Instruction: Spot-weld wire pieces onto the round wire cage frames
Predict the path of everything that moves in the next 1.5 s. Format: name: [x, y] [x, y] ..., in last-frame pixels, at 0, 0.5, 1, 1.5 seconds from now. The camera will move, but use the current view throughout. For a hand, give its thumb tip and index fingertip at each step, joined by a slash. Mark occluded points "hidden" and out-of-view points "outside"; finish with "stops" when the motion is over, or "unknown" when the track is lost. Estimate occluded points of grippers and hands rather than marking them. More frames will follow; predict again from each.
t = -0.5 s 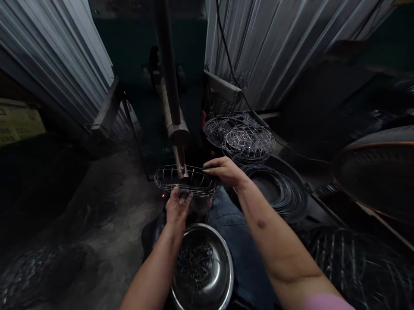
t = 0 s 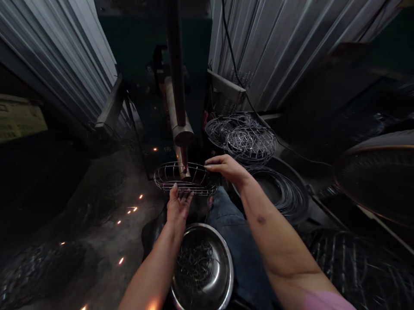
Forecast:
left hand: [175, 186]/[179, 188] [175, 187]/[184, 193] [196, 197]/[188, 185] [193, 194]/[181, 183]
right hand: [202, 168]/[201, 167] [198, 164]/[198, 165] [217, 180]/[216, 175] [203, 176]/[202, 172]

